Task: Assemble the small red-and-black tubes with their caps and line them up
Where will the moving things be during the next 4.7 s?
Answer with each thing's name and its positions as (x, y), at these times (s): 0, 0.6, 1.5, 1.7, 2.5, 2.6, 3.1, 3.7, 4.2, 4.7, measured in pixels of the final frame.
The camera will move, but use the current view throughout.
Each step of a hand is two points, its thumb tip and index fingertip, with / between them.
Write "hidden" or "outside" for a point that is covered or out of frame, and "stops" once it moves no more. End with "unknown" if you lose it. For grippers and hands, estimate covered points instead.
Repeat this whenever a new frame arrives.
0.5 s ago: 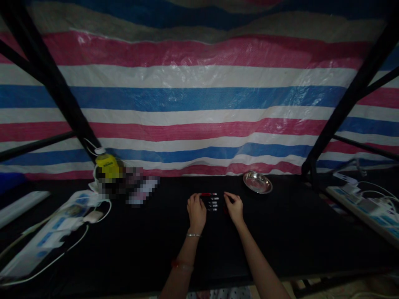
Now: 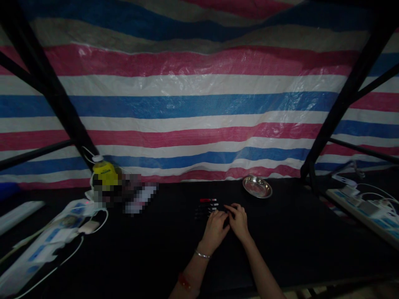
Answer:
small dark red cap: (225, 207) (227, 209) (223, 208) (221, 209) (219, 210) (219, 210) (219, 207) (223, 202) (218, 198) (217, 198)
left hand: (227, 224)/(232, 217) (223, 222)/(233, 221) (219, 210)/(223, 206) (218, 209)/(221, 206) (217, 208)/(217, 203) (218, 208)/(215, 201) (219, 208)/(214, 197) (204, 204)/(199, 196) (201, 204)/(197, 197) (204, 205)/(203, 198)
right hand: (230, 212)/(224, 206) (228, 209)/(227, 208) (228, 208)/(225, 207) (225, 210)/(223, 209) (222, 215)/(219, 208) (221, 215)/(218, 206) (220, 211)/(220, 204) (225, 200)/(228, 199) (218, 194)/(220, 198) (219, 193)/(221, 196)

